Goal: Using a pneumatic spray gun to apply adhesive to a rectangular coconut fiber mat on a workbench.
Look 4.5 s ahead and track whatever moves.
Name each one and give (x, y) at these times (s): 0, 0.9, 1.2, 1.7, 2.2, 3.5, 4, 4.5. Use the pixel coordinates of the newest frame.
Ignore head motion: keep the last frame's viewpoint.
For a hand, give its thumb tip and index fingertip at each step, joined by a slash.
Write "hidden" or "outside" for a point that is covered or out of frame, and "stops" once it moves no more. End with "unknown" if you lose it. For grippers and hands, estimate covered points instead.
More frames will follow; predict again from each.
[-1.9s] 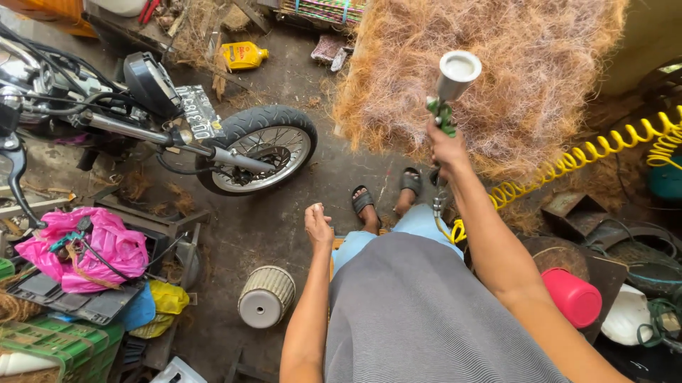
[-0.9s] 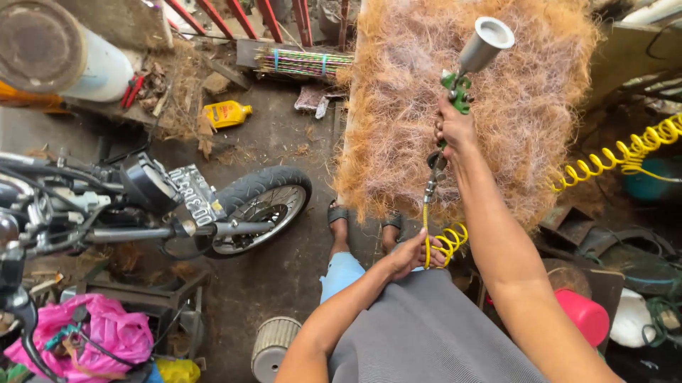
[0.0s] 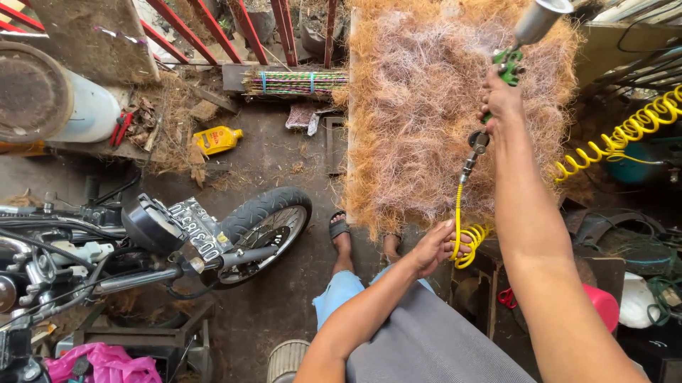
green spray gun with metal cup: (508, 64) (456, 33) (421, 56) (402, 155) (384, 212) (441, 231) (545, 285) (539, 229)
yellow coiled air hose: (469, 240) (459, 237) (453, 247) (415, 273) (372, 292) (609, 127) (599, 238) (587, 246)
left hand: (453, 223)/(459, 227) (428, 208)/(436, 201) (424, 222)/(434, 216) (414, 297)/(415, 285) (384, 333)/(382, 319) (376, 294)/(379, 275) (400, 266)/(392, 251) (452, 277)/(441, 266)
right hand: (492, 70)/(486, 82) (438, 44)/(435, 57) (406, 65)/(406, 78) (391, 172)/(392, 181) (375, 222)/(379, 228) (419, 225)/(422, 244) (529, 281)/(526, 284) (531, 234)/(529, 235)

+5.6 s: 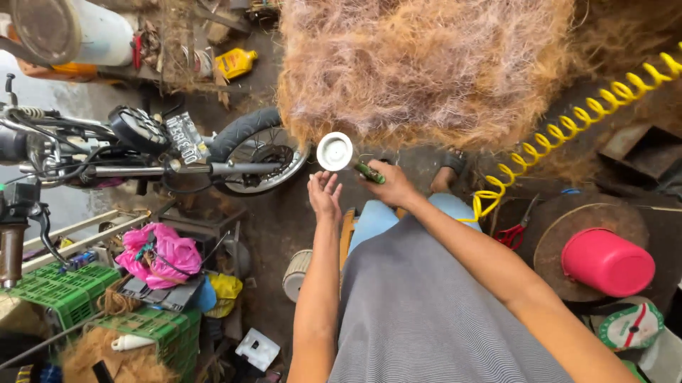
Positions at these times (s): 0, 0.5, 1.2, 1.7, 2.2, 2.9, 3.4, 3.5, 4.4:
green spray gun with metal cup: (358, 167) (405, 170) (522, 189) (568, 158) (624, 70) outside outside outside outside
yellow coiled air hose: (499, 185) (466, 191) (567, 205) (634, 103) outside (638, 45) outside outside outside
left hand: (311, 171)/(320, 170) (298, 165)/(307, 166) (356, 169)/(361, 172) (403, 196)/(398, 196) (425, 194)/(421, 199) (430, 202)/(425, 213) (430, 192)/(426, 201) (424, 186)/(421, 196) (440, 161)/(438, 163)
right hand: (359, 180)/(365, 172) (396, 176)/(403, 182) (506, 188)/(511, 201) (547, 160)/(551, 178) (599, 78)/(605, 99) outside outside outside outside

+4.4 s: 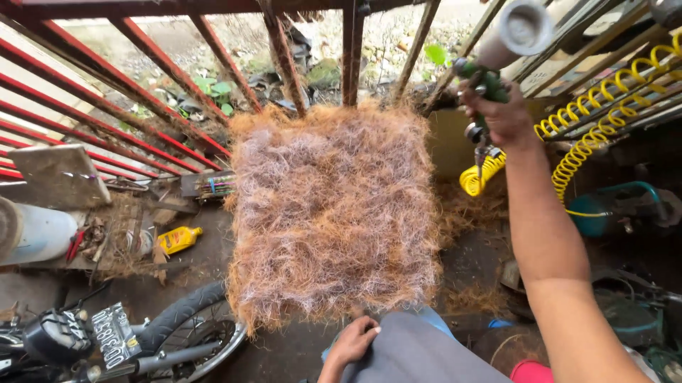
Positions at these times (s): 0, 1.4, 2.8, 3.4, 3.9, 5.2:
green spray gun with metal cup: (487, 79) (560, 90) (618, 174) (607, 182) (573, 186) (553, 196)
yellow coiled air hose: (482, 174) (527, 230) (523, 276) (606, 147) (537, 245) (531, 246)
left hand: (378, 328)/(377, 329) (538, 140)/(528, 114) (599, 229)/(596, 235) (589, 211)/(584, 171) (531, 187)/(549, 171) (495, 185)/(510, 199)
right hand: (464, 91)/(464, 88) (535, 133)/(510, 112) (592, 205)/(568, 181) (593, 207)/(570, 183) (564, 214)/(551, 196) (557, 218)/(545, 204)

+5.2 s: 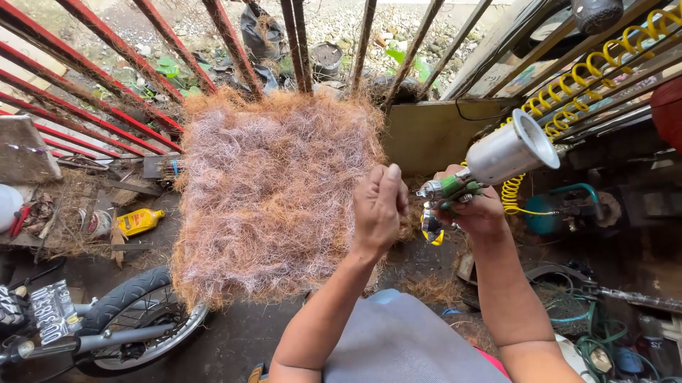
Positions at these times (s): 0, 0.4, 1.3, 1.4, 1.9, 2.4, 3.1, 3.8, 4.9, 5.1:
green spray gun with metal cup: (454, 186) (450, 184) (459, 182) (461, 182) (457, 188) (448, 198) (464, 199) (470, 174) hidden hidden
yellow coiled air hose: (433, 232) (425, 235) (472, 162) (471, 159) (454, 169) (537, 134) (448, 178) (434, 202) (394, 93) (400, 108)
left hand: (396, 171)/(408, 185) (408, 179)/(412, 187) (430, 197)/(423, 189) (430, 196)/(427, 192) (429, 199)/(429, 189) (430, 205)/(428, 196) (449, 212)/(431, 212) (439, 223)/(437, 226) (337, 286)/(341, 283) (335, 286)/(339, 283)
right hand: (456, 206)/(447, 193) (455, 205)/(447, 189) (461, 205)/(447, 190) (461, 207)/(448, 191) (458, 217)/(451, 206) (449, 229)/(436, 211) (462, 227)/(448, 213) (467, 203)/(451, 187) (310, 80)/(302, 65) (331, 121)/(324, 108)

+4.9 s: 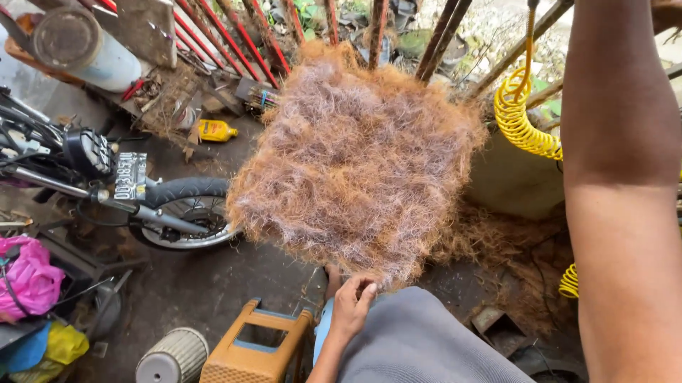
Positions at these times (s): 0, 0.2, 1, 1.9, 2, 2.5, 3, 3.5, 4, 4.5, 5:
yellow coiled air hose: (518, 121) (513, 138) (497, 133) stops
rectangular coconut fiber mat: (357, 168) (357, 168) (357, 168) (363, 168) (363, 168) (362, 167) (360, 166) (363, 169) (362, 180) (354, 161) (329, 118)
left hand: (373, 285)/(377, 282) (371, 283)/(374, 282) (366, 234)/(360, 209) (261, 193)/(244, 181) (259, 193)/(254, 191) (243, 157)/(229, 153) (272, 164)/(269, 156) (301, 129)/(286, 122) (266, 133)/(264, 141) (266, 125)/(258, 122) (178, 68)/(173, 51)
right hand: (448, 77)/(449, 58) (443, 125)/(443, 109) (384, 194)/(377, 178) (418, 250)/(425, 246) (416, 249)/(426, 244) (431, 241)/(440, 241) (425, 214)/(434, 206) (429, 178)/(436, 179) (442, 203)/(451, 191) (427, 183)/(430, 155) (463, 184)/(469, 159)

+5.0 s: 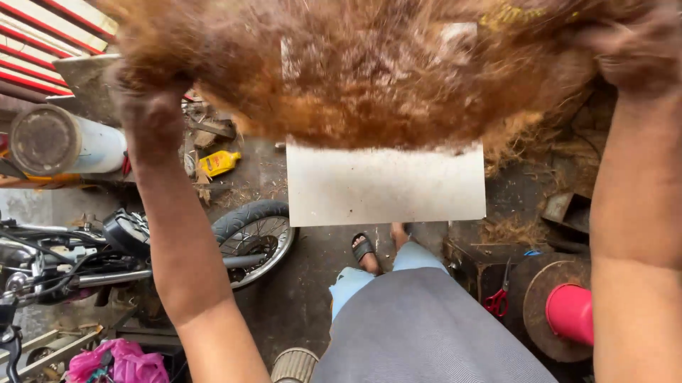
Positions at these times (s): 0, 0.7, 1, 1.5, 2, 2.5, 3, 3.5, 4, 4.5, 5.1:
rectangular coconut fiber mat: (378, 59) (385, 184) (387, 172) (381, 147) (386, 128) (381, 123) (384, 116) (389, 106) (389, 121) (386, 133) (389, 136)
left hand: (219, 75)/(209, 55) (261, 224)/(266, 207) (283, 205)/(282, 202) (304, 174)/(288, 158) (284, 187)/(274, 172) (309, 114)/(295, 107) (278, 99)/(271, 110) (302, 105)/(279, 106) (309, 191)/(291, 177) (362, 220)/(369, 202) (353, 227)/(345, 201)
right hand: (566, 47)/(566, 14) (502, 215)/(501, 216) (476, 197)/(484, 186) (461, 146)/(480, 116) (496, 140)/(500, 124) (456, 86)/(465, 80) (469, 41)/(480, 42) (479, 47)/(487, 41) (471, 177)/(482, 170) (454, 205)/(478, 194) (442, 198)/(452, 174)

